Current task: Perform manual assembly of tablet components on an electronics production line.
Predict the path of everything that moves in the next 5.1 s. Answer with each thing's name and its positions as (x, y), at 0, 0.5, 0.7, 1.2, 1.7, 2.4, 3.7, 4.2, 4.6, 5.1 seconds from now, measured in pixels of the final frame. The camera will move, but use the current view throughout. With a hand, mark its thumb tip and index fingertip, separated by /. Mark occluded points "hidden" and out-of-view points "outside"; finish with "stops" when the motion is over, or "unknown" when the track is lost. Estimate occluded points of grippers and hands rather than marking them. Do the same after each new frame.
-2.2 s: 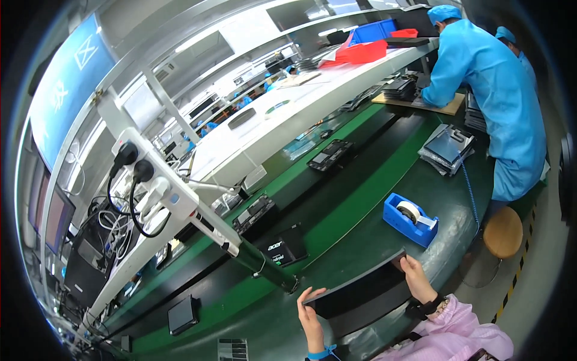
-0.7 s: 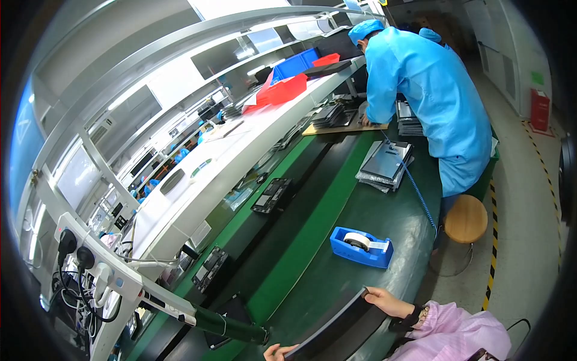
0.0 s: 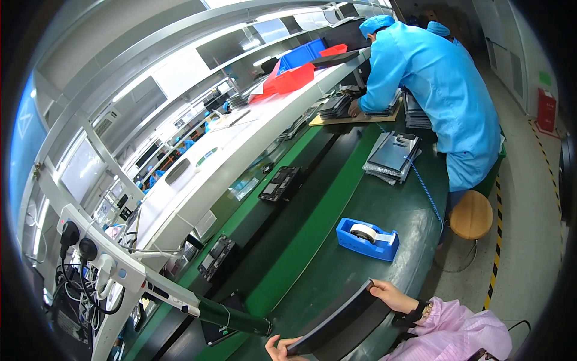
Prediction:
small piece of clear tape: hidden hidden hidden hidden hidden (383, 233) (391, 240) (397, 247) (372, 256) (362, 260)
left hand: (278, 348)/(275, 335) (277, 346)/(275, 334) (277, 346)/(275, 334) (278, 346)/(275, 334) (277, 347)/(280, 336) (281, 343)/(289, 339) (278, 345)/(289, 341) (272, 346)/(282, 338) (265, 349)/(274, 335) (344, 313)/(333, 308)
right hand: (367, 289)/(365, 292) (368, 289)/(360, 289) (367, 289)/(363, 291) (368, 287)/(361, 288) (384, 236)/(389, 234) (388, 234)/(391, 235) (395, 243)/(395, 244) (398, 247)/(398, 248) (374, 283)/(371, 257) (368, 282)/(363, 263)

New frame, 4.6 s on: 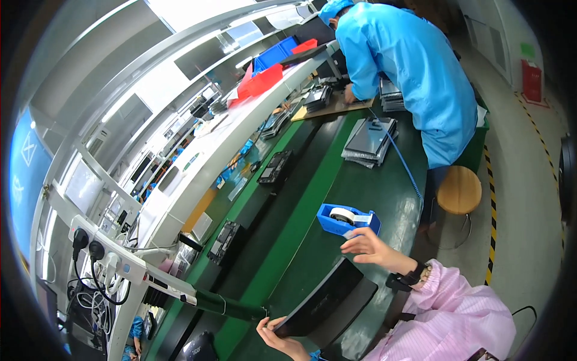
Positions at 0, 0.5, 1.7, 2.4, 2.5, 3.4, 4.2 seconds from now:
black Acer tablet with folio cover: (326, 304) (331, 294) (337, 292) hidden hidden (333, 293) (334, 302)
small piece of clear tape: (350, 235) (341, 239) (354, 262) (343, 269) (342, 270) hidden hidden
left hand: (261, 331)/(269, 318) (330, 290)/(319, 287) (330, 293)/(327, 284) unknown
right hand: (354, 259)/(350, 235) (348, 259)/(343, 242) (358, 262)/(352, 252) (346, 272)/(349, 252) (349, 270)/(351, 255) (346, 278)/(343, 271) (354, 284)/(342, 266)

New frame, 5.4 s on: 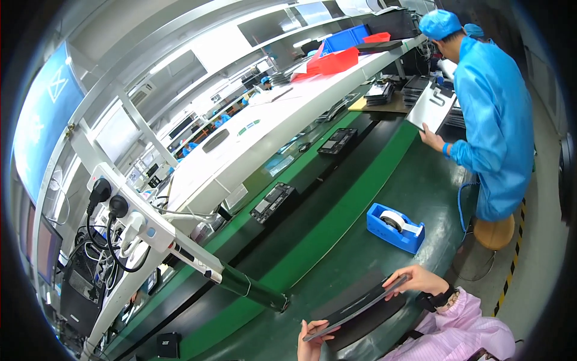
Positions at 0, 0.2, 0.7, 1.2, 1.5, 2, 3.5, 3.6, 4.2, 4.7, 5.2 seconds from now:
black Acer tablet with folio cover: (357, 307) (354, 305) (349, 299) (349, 294) (352, 296) (352, 295) (353, 298) (351, 298) (352, 298) (366, 290) (367, 290)
small piece of clear tape: hidden hidden hidden hidden hidden (411, 227) (419, 230) (427, 243) (393, 273) (301, 314) (305, 311)
left hand: (294, 329)/(322, 322) (291, 325)/(319, 321) (300, 318)/(296, 309) (306, 316)/(314, 313) (306, 317)/(313, 314) (306, 316)/(314, 312) (305, 317)/(313, 314) (305, 317)/(313, 314) (314, 315)/(318, 311) (317, 318)/(320, 315) (318, 318)/(320, 314)
right hand: (395, 289)/(384, 285) (388, 280)/(381, 279) (380, 267)/(374, 269) (388, 261)/(384, 257) (416, 226)/(417, 224) (416, 227)/(418, 222) (422, 239)/(422, 236) (428, 242)/(427, 239) (389, 274)/(390, 271) (310, 315)/(312, 312) (311, 308)/(312, 303)

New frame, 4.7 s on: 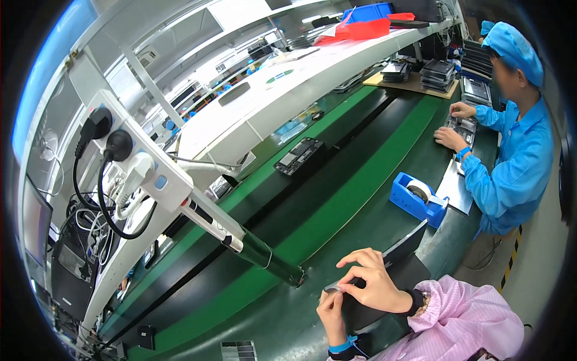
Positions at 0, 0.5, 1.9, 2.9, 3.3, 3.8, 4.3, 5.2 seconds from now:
black Acer tablet with folio cover: (392, 263) (392, 263) (377, 292) (392, 277) (382, 279) (360, 250) (307, 220) (291, 243)
small piece of clear tape: hidden hidden hidden (397, 236) (394, 241) (364, 208) hidden hidden
small piece of clear tape: (332, 287) (336, 283) (345, 284) (359, 330) (361, 314) (347, 299) hidden hidden
left hand: (340, 293)/(342, 290) (341, 293)/(343, 289) (324, 289)/(327, 278) (355, 312)/(334, 293) (355, 311)/(334, 297) (323, 303)/(310, 286) outside (498, 354)/outside
right hand: (341, 288)/(344, 285) (343, 280)/(345, 274) (392, 258)/(397, 240) (424, 275)/(416, 246) (416, 281)/(419, 257) (396, 227)/(390, 218) (329, 205)/(339, 201) (396, 282)/(385, 280)

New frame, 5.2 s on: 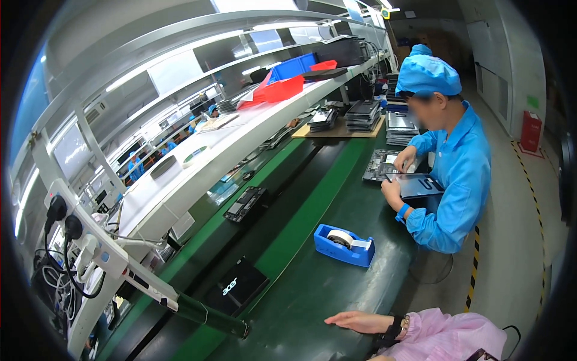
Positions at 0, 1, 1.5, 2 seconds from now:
left hand: outside outside (309, 295)/(311, 289) (276, 277)/(279, 267)
right hand: (337, 322)/(326, 322) (342, 318)/(330, 325) (344, 314)/(333, 323) (275, 286)/(274, 273)

